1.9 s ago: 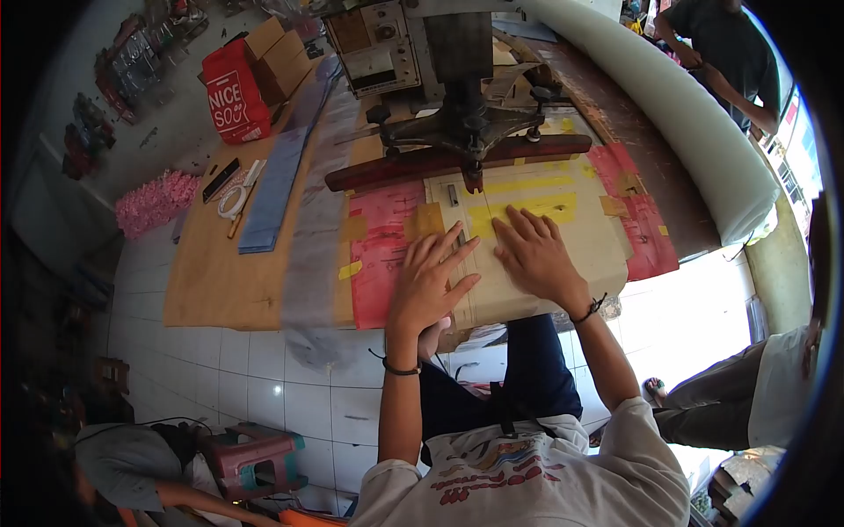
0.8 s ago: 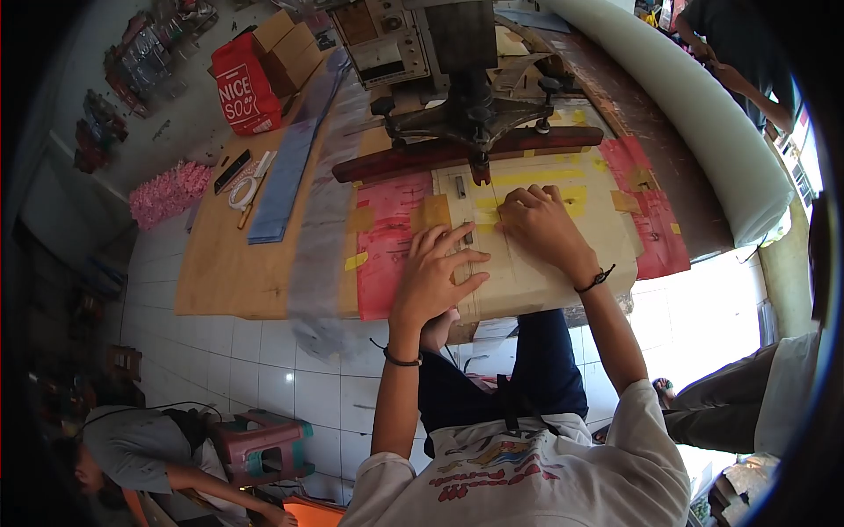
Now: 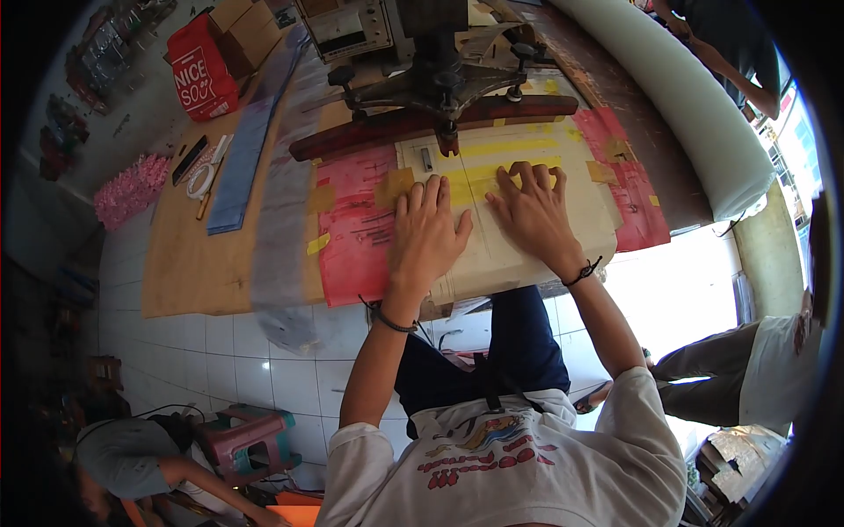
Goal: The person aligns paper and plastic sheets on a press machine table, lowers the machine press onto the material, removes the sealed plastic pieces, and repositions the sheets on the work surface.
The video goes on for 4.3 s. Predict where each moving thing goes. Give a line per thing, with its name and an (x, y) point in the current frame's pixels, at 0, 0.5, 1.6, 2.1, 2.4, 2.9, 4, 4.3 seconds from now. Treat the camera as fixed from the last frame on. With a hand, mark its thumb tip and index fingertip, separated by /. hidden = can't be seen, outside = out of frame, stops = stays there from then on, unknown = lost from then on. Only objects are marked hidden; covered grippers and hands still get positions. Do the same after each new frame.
left hand: (465, 213)/(443, 178) (463, 213)/(439, 180) (467, 216)/(439, 185) (465, 217)/(440, 185) (467, 218)/(442, 185) (466, 217)/(440, 182) (443, 225)/(437, 194) (447, 229)/(444, 200)
right hand: (495, 195)/(504, 172) (484, 235)/(479, 205) (469, 182)/(465, 158) (469, 170)/(463, 150) (471, 188)/(466, 167) (442, 162)/(437, 140) (497, 215)/(488, 190) (498, 214)/(489, 190)

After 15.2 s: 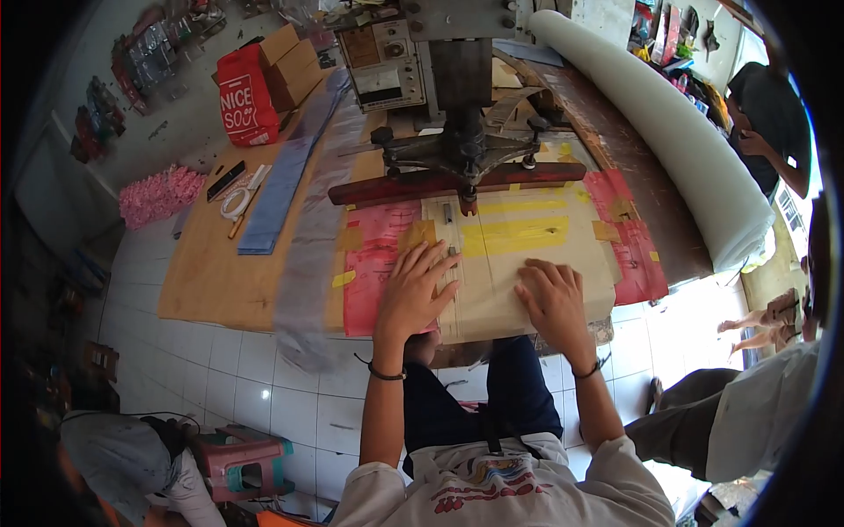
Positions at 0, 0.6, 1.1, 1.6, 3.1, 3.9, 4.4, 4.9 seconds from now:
clear plastic sheet: (521, 267) (521, 268) (522, 274) (522, 268) (571, 417) (522, 262) (520, 267) (524, 271)
left hand: (456, 285)/(456, 255) (455, 285)/(455, 255) (463, 294)/(465, 268) (466, 294)/(461, 263) (148, 413)/(148, 413) (473, 363)/(472, 354) (452, 389)/(458, 379) (489, 288)/(479, 253)
right hand: (519, 290)/(525, 268) (476, 257)/(470, 228) (497, 273)/(495, 259) (494, 252)/(499, 242) (595, 412)/(592, 407) (521, 228)/(502, 220) (483, 262)/(488, 225) (480, 246)/(474, 213)

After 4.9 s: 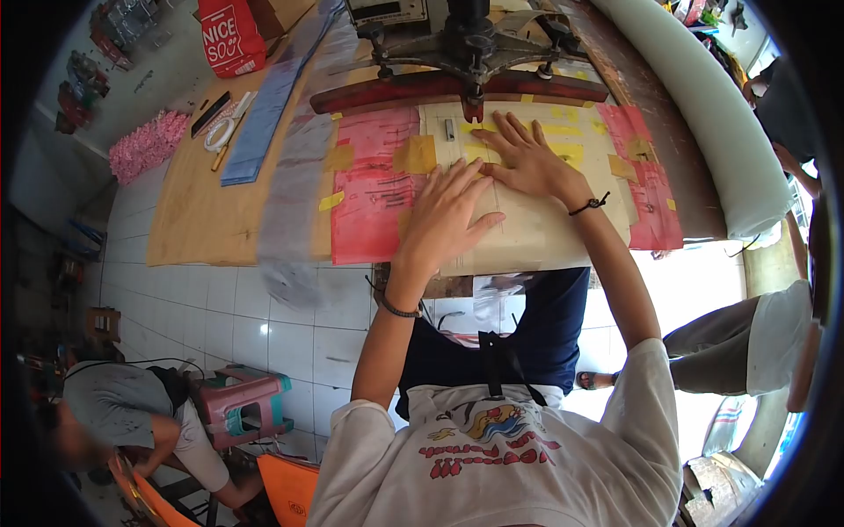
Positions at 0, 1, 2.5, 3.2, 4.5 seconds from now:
clear plastic sheet: (534, 198) (524, 194) (527, 193) (525, 194) (521, 186)
left hand: (494, 213)/(484, 173) (482, 203)/(464, 166) (475, 199)/(463, 161) (469, 205)/(466, 175) (471, 203)/(465, 172)
right hand: (485, 167)/(478, 131) (460, 143)/(473, 117) (518, 184)/(511, 161) (520, 183)/(514, 160) (476, 136)/(477, 113)

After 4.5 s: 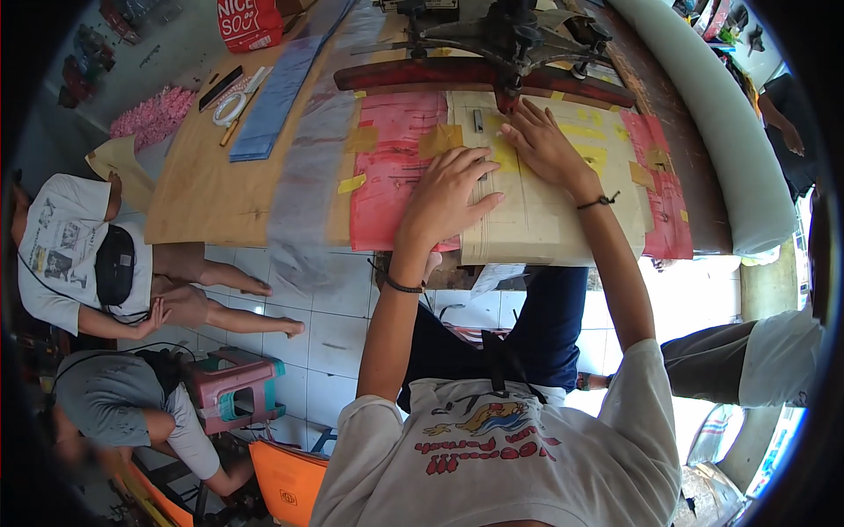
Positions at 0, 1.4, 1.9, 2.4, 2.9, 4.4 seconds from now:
left hand: (499, 197)/(493, 166) (492, 196)/(490, 170) (491, 207)/(488, 183) (488, 216)/(487, 192) (488, 215)/(486, 193) (508, 184)/(499, 151)
right hand: (505, 130)/(506, 108) (567, 195)/(561, 185) (556, 216)/(555, 211) (556, 216)/(554, 211) (556, 217)/(555, 212) (530, 161)/(534, 138)

